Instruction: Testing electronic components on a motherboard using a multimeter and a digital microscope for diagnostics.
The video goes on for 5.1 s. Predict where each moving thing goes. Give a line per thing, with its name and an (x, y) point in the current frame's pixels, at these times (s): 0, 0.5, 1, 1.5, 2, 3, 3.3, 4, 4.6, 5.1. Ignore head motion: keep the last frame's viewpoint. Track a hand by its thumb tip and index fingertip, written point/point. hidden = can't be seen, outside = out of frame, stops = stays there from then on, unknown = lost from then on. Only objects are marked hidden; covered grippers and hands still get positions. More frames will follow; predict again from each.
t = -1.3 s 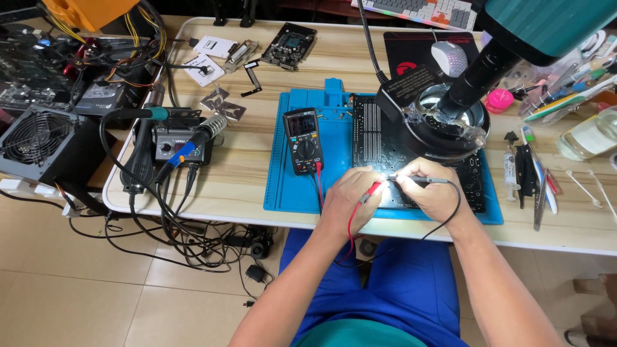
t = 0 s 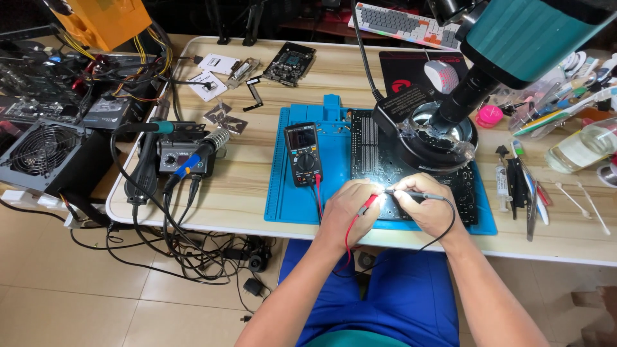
black multimeter probe: (422, 196) (421, 195) (421, 193) (422, 194) (422, 195) (414, 178) (414, 178) (412, 178) (408, 173) (407, 172)
right hand: (396, 191)/(396, 189) (395, 190)/(397, 191) (396, 190)/(397, 189) (396, 191)/(398, 189) (395, 191)/(397, 190) (394, 180)/(395, 184) (393, 179)/(394, 183) (392, 179)/(392, 183) (389, 178)/(390, 184) (386, 179)/(388, 185)

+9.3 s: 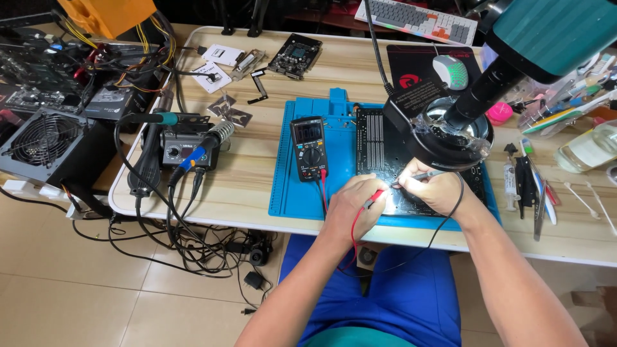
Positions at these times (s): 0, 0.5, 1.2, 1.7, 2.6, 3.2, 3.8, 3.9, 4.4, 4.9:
black multimeter probe: (422, 175) (422, 175) (421, 176) (420, 175) (419, 175) (418, 177) (427, 186) (435, 201) (535, 220) (513, 214)
left hand: (382, 195)/(385, 191) (382, 195)/(385, 190) (381, 194)/(385, 190) (382, 195)/(384, 191) (383, 195)/(384, 192) (381, 196)/(384, 192) (380, 197)/(383, 192) (380, 197)/(383, 193) (381, 196)/(384, 190) (380, 192)/(388, 174)
right hand: (400, 180)/(397, 182) (401, 180)/(397, 181) (401, 179)/(397, 180) (399, 179)/(396, 181) (400, 179)/(398, 181) (400, 178)/(398, 179) (405, 185)/(404, 185) (410, 190)/(409, 186) (524, 210)/(528, 197) (508, 213)/(515, 191)

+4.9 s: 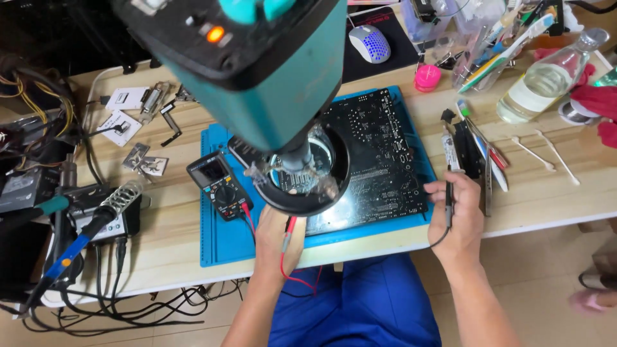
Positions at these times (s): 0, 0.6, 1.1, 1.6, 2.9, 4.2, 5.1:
black motherboard: (359, 166) (357, 166) (357, 166) (352, 178) (351, 181) (342, 184) (337, 191)
black multimeter probe: (449, 200) (433, 206) stops
left hand: (298, 218)/(302, 196) (298, 207)/(303, 190) (304, 212)/(299, 192) (296, 213)/(289, 195) (299, 216)/(293, 197) stops
right hand: (445, 200)/(446, 175) (427, 190)/(429, 171) (421, 191)/(423, 175) (414, 193)/(419, 190) (418, 188)/(421, 185) (422, 189)/(424, 181) (416, 191)/(420, 180)

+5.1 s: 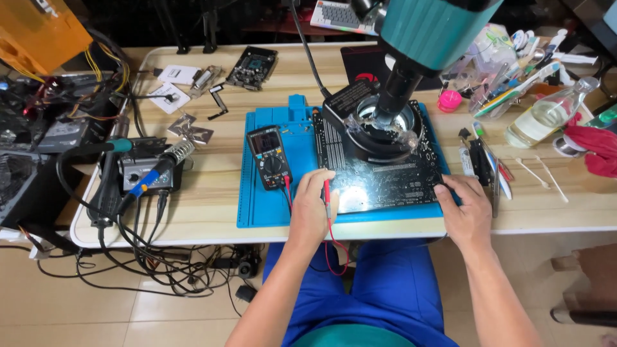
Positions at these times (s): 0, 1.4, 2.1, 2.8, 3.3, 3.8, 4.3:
black motherboard: (380, 168) (411, 160) stops
white labelled flux syringe: (467, 162) (467, 162) (486, 159) (459, 162) stops
teal digital microscope with ring light: (407, 73) (407, 73) (407, 73) (407, 73) (411, 108) (398, 112) (389, 105)
left hand: (335, 190)/(334, 174) (303, 257)/(311, 254) (326, 278)/(334, 275) (414, 134)/(395, 97) (427, 81)/(401, 94) (422, 117)/(399, 95) (414, 105)/(396, 92)
right hand: (439, 184)/(442, 177) (473, 179)/(471, 165) (491, 188)/(493, 186) (465, 184)/(463, 179) stops

